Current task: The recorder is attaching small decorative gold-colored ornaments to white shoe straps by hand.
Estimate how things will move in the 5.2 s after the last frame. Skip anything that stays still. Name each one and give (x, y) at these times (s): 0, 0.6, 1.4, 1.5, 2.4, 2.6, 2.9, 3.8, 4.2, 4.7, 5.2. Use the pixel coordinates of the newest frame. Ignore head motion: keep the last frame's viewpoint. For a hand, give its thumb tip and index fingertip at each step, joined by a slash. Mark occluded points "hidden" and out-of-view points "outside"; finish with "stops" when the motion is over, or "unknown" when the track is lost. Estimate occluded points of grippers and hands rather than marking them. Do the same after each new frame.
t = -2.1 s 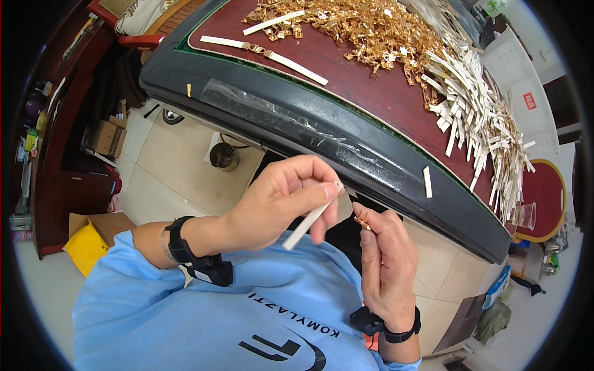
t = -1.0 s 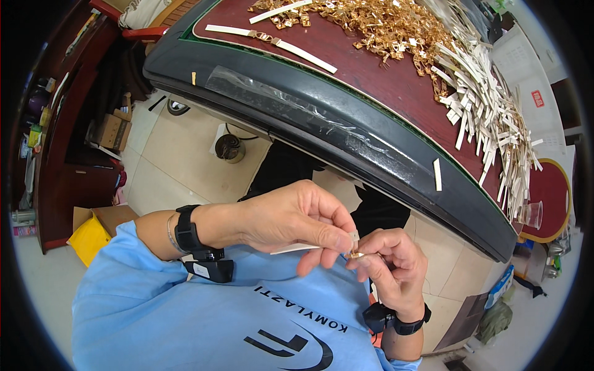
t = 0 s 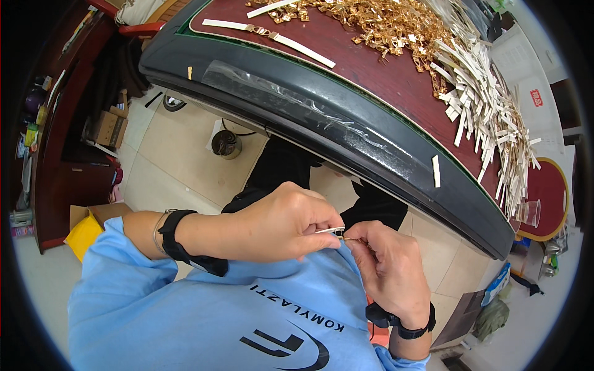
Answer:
white shoe strap: (325, 231) (325, 219) (373, 190) (372, 189) (338, 176) (340, 175) (340, 173) (340, 193) (331, 161) (332, 146) (315, 132)
gold ornament with attached white strap: (347, 238) (361, 231) (414, 204) (413, 204) (379, 212) (380, 212) (385, 210) (401, 218) (379, 191) (373, 188) (365, 179)
left hand: (335, 245)/(339, 235) (341, 228)/(344, 221) (347, 232)/(346, 224) (353, 236)/(353, 233) (365, 205)/(379, 204) (367, 207)/(382, 203) (370, 208)/(381, 204) (373, 216)/(388, 204) (362, 187)/(376, 184) (365, 189)/(372, 185) (357, 186)/(363, 182)
right hand: (352, 245)/(353, 236) (360, 237)/(364, 222) (406, 213)/(421, 207) (404, 213)/(421, 207) (379, 218)/(387, 207) (378, 218)/(388, 207) (383, 214)/(388, 209) (387, 210)/(397, 205) (388, 197)/(385, 189) (379, 193)/(371, 194) (386, 209)/(375, 200)

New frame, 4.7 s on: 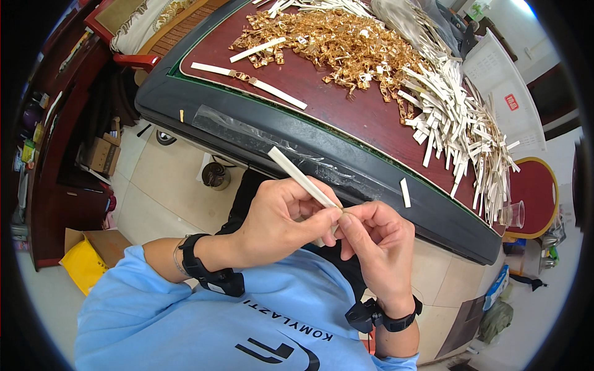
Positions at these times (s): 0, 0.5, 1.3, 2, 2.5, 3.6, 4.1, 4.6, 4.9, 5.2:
white shoe strap: (303, 180) (288, 169) (290, 165) (274, 180) (291, 171) (286, 169) hidden hidden hidden hidden
left hand: (334, 215)/(340, 211) (325, 213)/(331, 209) (338, 216)/(347, 219) (346, 228)/(357, 221) (352, 226)/(358, 226) (350, 217)/(353, 218) (353, 204)/(361, 208) (250, 225)/(255, 228) (220, 229)/(222, 223) unknown
right hand: (346, 217)/(341, 219) (353, 230)/(344, 224) (351, 225)/(352, 212) (357, 231)/(363, 220) (363, 229)/(368, 217) (362, 223)/(358, 218) (506, 166)/(497, 161) (457, 274)/(456, 256) (371, 296)/(371, 290) (352, 304)/(349, 300)

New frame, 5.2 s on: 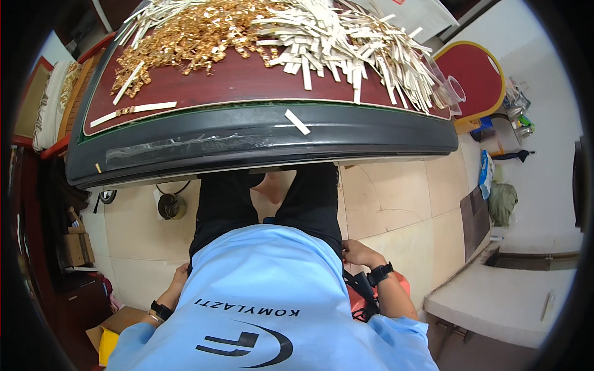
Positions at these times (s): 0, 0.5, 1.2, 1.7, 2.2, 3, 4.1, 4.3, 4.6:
right hand: (343, 254)/(340, 252) (333, 263)/(330, 255) (326, 276)/(323, 266) (332, 254)/(328, 247) (319, 205)/(317, 199) (338, 226)/(337, 219) (346, 270)/(342, 263) (348, 256)/(345, 251) (373, 236)/(372, 227)

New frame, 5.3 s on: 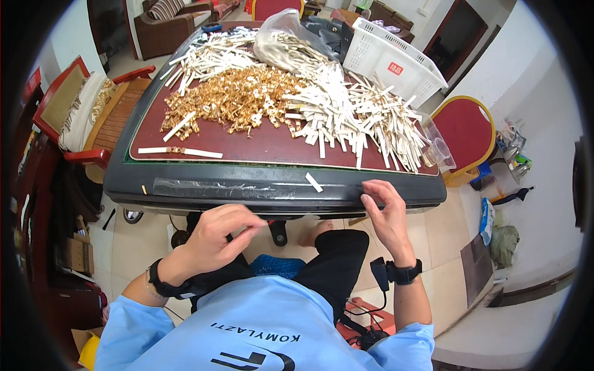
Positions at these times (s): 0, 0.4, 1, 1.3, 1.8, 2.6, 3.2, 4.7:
white shoe strap: (359, 155) (359, 155) (364, 157) (327, 182) (303, 189) (299, 190) (230, 152) (252, 204)
gold ornament: (249, 132) (249, 132) (249, 132) (249, 132) (249, 132) (249, 132) (249, 132) (270, 213)
left hand: (252, 231)/(261, 226) (271, 202)/(277, 199) (288, 187)/(294, 185) (313, 179)/(319, 183) (299, 195)/(307, 196) (298, 199)/(303, 198) (237, 138)/(233, 141) (256, 210)/(264, 208)
right hand: (365, 198)/(366, 186) (357, 164)/(362, 152) (367, 163)/(371, 149) (340, 195)/(338, 173) (314, 206)/(315, 187) (309, 201)/(305, 196) (267, 158)/(263, 144) (283, 220)/(279, 208)

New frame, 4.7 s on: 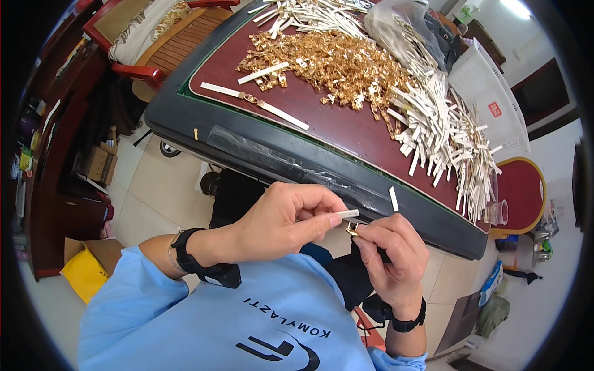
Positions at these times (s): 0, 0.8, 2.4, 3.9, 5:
white shoe strap: (340, 215) (341, 262) (309, 242) (325, 250) (308, 232)
gold ornament: (354, 231) (345, 277) (339, 251) (333, 253) (339, 242)
left hand: (336, 218)/(343, 216) (333, 265)/(341, 264) (330, 255)/(335, 246) (323, 258)/(324, 253) (321, 239)/(330, 241)
right hand: (358, 239)/(364, 228) (345, 280)/(348, 270) (342, 258)/(344, 249) (340, 258)/(338, 248) (344, 249)/(346, 238)

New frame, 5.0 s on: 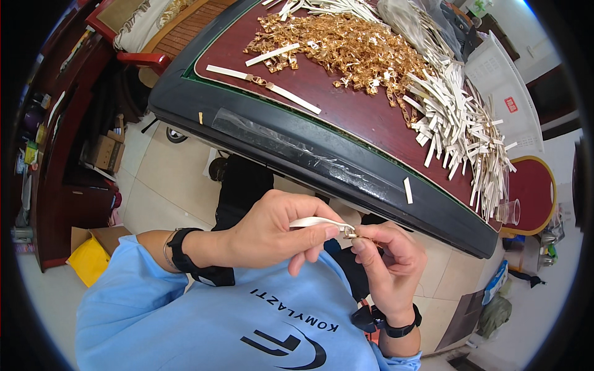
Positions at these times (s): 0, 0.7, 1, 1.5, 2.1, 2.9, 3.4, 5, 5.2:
white shoe strap: (317, 222) (316, 235) (333, 229) (339, 243) (356, 266) (405, 296) (399, 293) (391, 287) (390, 284)
gold ornament: (351, 235) (350, 234) (367, 230) (367, 227) (385, 232) (405, 263) (402, 254) (395, 222) (393, 222)
white shoe strap: hidden hidden hidden hidden hidden (426, 130) (419, 140) (366, 237) (361, 235)
left hand: (332, 230)/(341, 233) (326, 242)/(334, 235) (331, 238)/(339, 232) (334, 242)/(351, 248) (357, 251)/(361, 242) (421, 178)/(432, 162) (409, 147)/(406, 139) (331, 244)/(325, 238) (326, 246)/(321, 239)
right hand: (355, 242)/(358, 230) (356, 239)/(356, 229) (360, 237)/(362, 223) (372, 220)/(380, 196) (393, 224)/(395, 200) (409, 253)/(411, 240) (399, 254)/(403, 237) (391, 232)/(399, 220) (390, 229)/(399, 218)

